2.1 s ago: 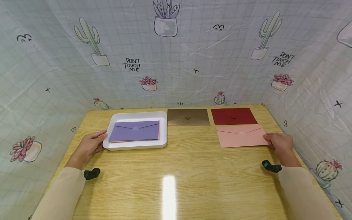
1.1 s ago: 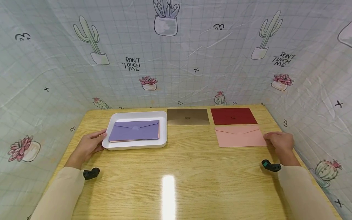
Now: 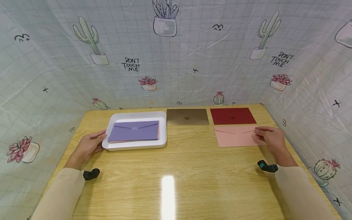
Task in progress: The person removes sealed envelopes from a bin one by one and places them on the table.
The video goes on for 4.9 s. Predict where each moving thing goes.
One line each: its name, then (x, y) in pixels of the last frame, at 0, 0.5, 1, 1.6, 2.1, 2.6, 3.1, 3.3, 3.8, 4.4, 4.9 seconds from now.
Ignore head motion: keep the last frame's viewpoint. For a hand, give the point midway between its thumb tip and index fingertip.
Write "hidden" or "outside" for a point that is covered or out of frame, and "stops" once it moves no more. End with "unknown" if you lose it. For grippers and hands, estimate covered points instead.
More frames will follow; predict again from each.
right hand: (254, 129) (248, 127) (240, 127) (235, 126) (229, 124) (222, 123) (216, 123) (214, 123) (209, 124) (201, 125) (192, 125)

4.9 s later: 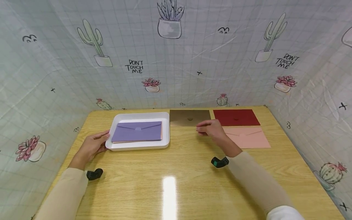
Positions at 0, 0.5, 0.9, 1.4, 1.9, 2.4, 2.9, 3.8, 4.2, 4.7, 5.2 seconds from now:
right hand: (196, 127) (185, 128) (178, 131) (168, 133) (159, 135) (156, 134) (154, 130) (157, 130) (157, 128) stops

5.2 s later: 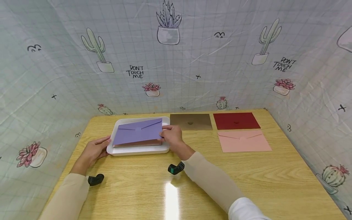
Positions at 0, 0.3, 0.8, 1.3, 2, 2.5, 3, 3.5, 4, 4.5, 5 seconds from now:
purple envelope: (138, 132) (138, 132) (138, 132) (141, 133) (144, 132) (147, 132) (151, 131) (154, 132) (159, 130) (164, 131) (165, 131)
right hand: (159, 131) (159, 131) (160, 130) (163, 131) (167, 130) (170, 130) (174, 130) (177, 129) (183, 129) (188, 129) (190, 129)

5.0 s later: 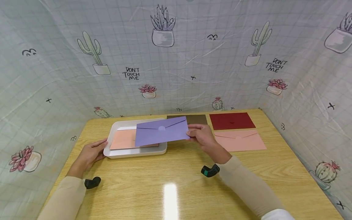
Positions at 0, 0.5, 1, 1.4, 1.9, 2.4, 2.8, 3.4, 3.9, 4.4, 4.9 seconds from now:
purple envelope: (162, 132) (165, 132) (168, 132) (170, 132) (174, 132) (177, 131) (179, 131) (186, 131) (190, 131) (193, 132) (194, 134)
right hand: (186, 130) (190, 130) (192, 129) (194, 129) (198, 129) (201, 129) (204, 129) (211, 130) (215, 130) (218, 131) (218, 133)

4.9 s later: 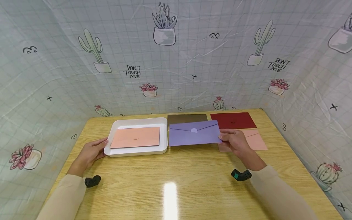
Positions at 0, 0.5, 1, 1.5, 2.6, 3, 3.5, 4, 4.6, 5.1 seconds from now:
purple envelope: (195, 133) (193, 136) (193, 137) (192, 138) (191, 140) stops
right hand: (219, 133) (218, 135) (216, 136) (216, 137) (213, 140) (214, 142) stops

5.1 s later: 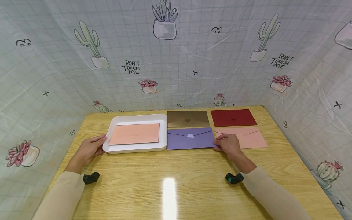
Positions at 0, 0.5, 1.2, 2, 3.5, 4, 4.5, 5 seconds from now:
right hand: (214, 141) (214, 142) (214, 141) (210, 138) (201, 137) (195, 136) (190, 135) (185, 135)

